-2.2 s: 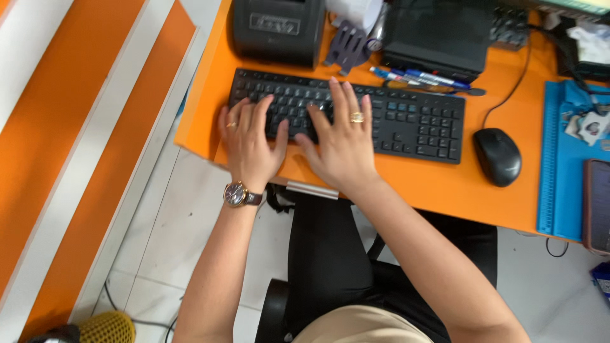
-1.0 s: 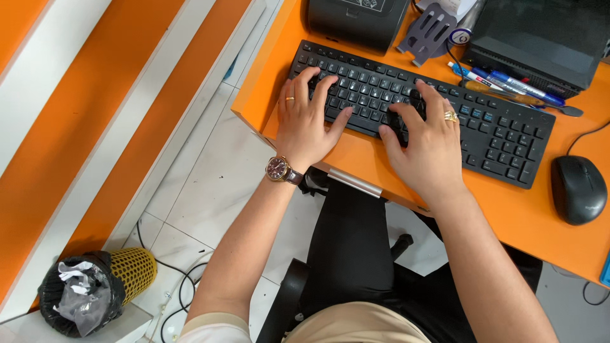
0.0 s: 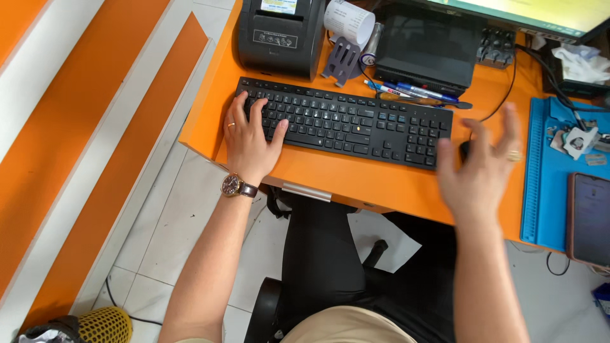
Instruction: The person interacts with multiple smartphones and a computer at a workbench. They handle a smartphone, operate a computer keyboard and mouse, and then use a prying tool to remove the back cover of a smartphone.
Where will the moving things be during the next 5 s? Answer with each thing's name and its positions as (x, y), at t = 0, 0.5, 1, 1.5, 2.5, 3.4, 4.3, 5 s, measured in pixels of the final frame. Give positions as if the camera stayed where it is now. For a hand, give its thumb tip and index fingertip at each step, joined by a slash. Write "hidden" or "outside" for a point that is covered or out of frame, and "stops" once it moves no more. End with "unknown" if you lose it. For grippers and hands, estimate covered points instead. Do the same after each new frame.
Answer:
black wired computer mouse: (472, 157) (485, 168) (491, 167) (492, 165) (481, 163) (485, 165) (484, 167) (491, 167)
left hand: (284, 125)/(266, 107) (279, 124)/(263, 107) (278, 124)/(263, 105) (278, 123)/(261, 104) (379, 249)/(375, 219) (384, 255)/(377, 220) (376, 257)/(373, 227) (368, 249)/(354, 215)
right hand: (444, 146)/(458, 129) (454, 168)/(477, 146) (464, 168)/(480, 146) (463, 169)/(479, 146) (466, 169)/(486, 147) (465, 168)/(484, 148) stops

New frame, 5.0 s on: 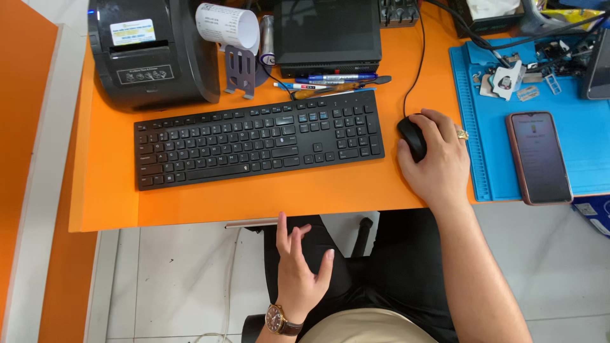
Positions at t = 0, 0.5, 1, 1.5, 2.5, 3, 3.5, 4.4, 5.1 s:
smartphone in a pink case: (539, 158) (539, 158) (539, 158) (539, 158) (539, 158) (539, 158) (539, 158) (531, 152) (420, 139)
left hand: (331, 256)/(301, 230) (336, 254)/(315, 222) (323, 251)/(319, 231) (333, 251)/(331, 233) (339, 254)/(335, 233) (340, 254)/(336, 233) (342, 254)/(338, 233) (340, 255)/(334, 233) (388, 193)/(376, 156)
right hand: (402, 145)/(411, 122) (402, 146)/(411, 122) (401, 145)/(408, 122) (396, 145)/(405, 122) (403, 146)/(410, 123) (398, 144)/(404, 124) (397, 146)/(404, 125) (503, 158)/(528, 138) (441, 149)/(452, 129)

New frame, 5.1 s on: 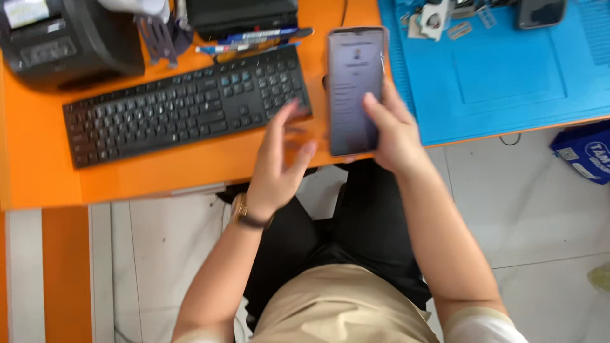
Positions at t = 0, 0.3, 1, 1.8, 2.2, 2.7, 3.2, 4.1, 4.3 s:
smartphone in a pink case: (356, 92) (316, 111) (314, 111) (311, 110) (312, 110) (315, 114) (314, 117) (317, 108) (318, 108)
left hand: (312, 148)/(300, 112) (308, 135)/(309, 106) (308, 133)/(307, 105) (307, 141)/(302, 101) (290, 128)/(297, 97) (307, 132)/(303, 102) (325, 142)/(307, 103) (321, 135)/(303, 98) (319, 135)/(304, 97)
right hand: (365, 99)/(383, 78) (327, 132)/(321, 97) (332, 134)/(320, 93) (322, 153)/(319, 88) (333, 136)/(323, 92) (332, 142)/(326, 96) (338, 136)/(326, 97) stops

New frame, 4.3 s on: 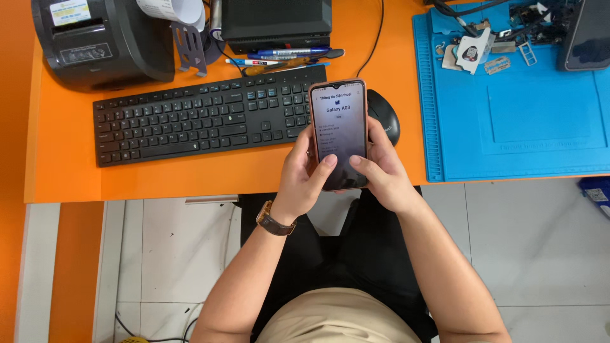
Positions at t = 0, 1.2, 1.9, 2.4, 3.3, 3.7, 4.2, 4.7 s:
smartphone in a pink case: (339, 135) (424, 115) (420, 119) (417, 120) (415, 113) (410, 112) (408, 119) (413, 109)
left hand: (337, 160)/(326, 120) (359, 177)/(366, 142) (354, 183)/(361, 147) (344, 180)/(352, 147) (320, 148)/(339, 140) (323, 152)/(338, 140) (420, 185)/(423, 131) (415, 225)/(384, 154)
right hand: (355, 159)/(351, 117) (415, 158)/(454, 125) (406, 153)/(444, 128) (405, 158)/(448, 125) (412, 154)/(447, 118) (411, 155)/(445, 118) (418, 156)/(445, 122) (421, 152)/(438, 113)

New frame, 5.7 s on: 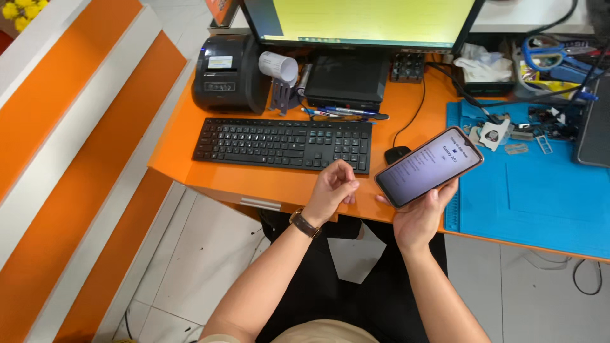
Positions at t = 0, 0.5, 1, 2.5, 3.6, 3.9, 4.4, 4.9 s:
smartphone in a pink case: (429, 168) (421, 174) (418, 164) (424, 165) (401, 170) (405, 168) (394, 171) (393, 176)
left hand: (359, 187)/(349, 185) (356, 196)/(346, 195) (427, 226)/(429, 205) (394, 177)/(421, 174) (365, 186)/(385, 195) (368, 185)/(382, 160) (384, 169)/(387, 130) (336, 186)/(332, 157)
right hand: (440, 194)/(461, 170) (433, 195)/(451, 172) (434, 188)/(445, 162) (437, 189)/(443, 159) (433, 188)/(421, 159) (436, 185)/(424, 157) (416, 182)/(405, 160) (415, 186)/(405, 162)

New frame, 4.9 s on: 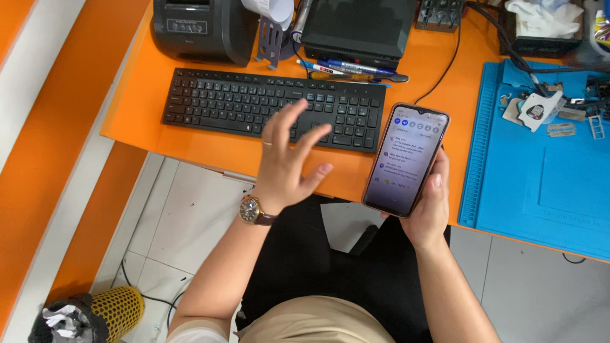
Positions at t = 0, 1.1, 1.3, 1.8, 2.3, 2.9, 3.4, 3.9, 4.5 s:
smartphone in a pink case: (405, 160) (551, 194) stops
black wired computer mouse: (413, 143) (413, 143) (413, 143) (427, 142) (431, 143) (417, 149) (403, 156) (401, 156) (415, 153)
left hand: (334, 170)/(332, 132) (324, 150)/(305, 111) (322, 146)/(304, 110) (324, 145)/(307, 108) (325, 142)/(307, 105) (330, 142)/(309, 104) stops
right hand: (434, 182)/(423, 143) (599, 175)/outside (579, 144)/(594, 151) (419, 157)/(436, 127) (408, 153)/(428, 125) (401, 158)/(422, 120) (399, 160)/(406, 135) (396, 161)/(403, 136) (407, 156)/(417, 132)

